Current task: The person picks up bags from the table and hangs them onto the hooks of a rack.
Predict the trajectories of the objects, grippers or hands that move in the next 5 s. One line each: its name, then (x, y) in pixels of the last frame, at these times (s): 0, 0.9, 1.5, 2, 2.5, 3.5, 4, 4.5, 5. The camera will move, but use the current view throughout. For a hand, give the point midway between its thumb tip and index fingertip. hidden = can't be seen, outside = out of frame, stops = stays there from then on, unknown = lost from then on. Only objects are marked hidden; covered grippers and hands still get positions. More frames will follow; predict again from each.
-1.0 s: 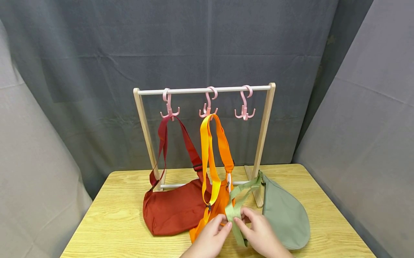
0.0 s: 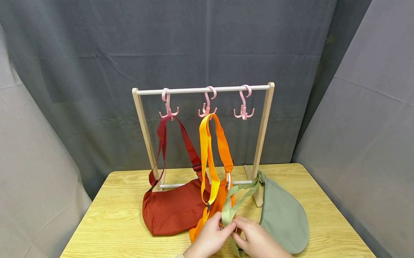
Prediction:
sage green shoulder bag: (282, 218) (282, 217) (284, 217) (275, 229) (271, 229) (269, 231) stops
left hand: (239, 219) (237, 222) (238, 222) (236, 220) (235, 219) (236, 217) (234, 210) (233, 205) (231, 198)
right hand: (235, 229) (243, 223) (248, 202) (245, 194) (245, 192) (250, 185) (255, 186) (260, 186) (264, 179)

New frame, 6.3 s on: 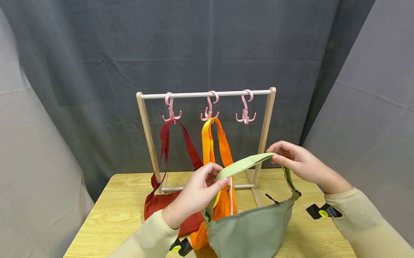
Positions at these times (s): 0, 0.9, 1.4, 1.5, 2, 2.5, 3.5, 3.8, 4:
sage green shoulder bag: (250, 229) (241, 222) (240, 218) (240, 217) (242, 209) (240, 202) stops
left hand: (232, 177) (225, 159) (227, 152) (229, 150) (229, 142) (228, 136) (228, 133) stops
right hand: (274, 155) (273, 148) (274, 138) (274, 135) (271, 127) (267, 122) (260, 119) stops

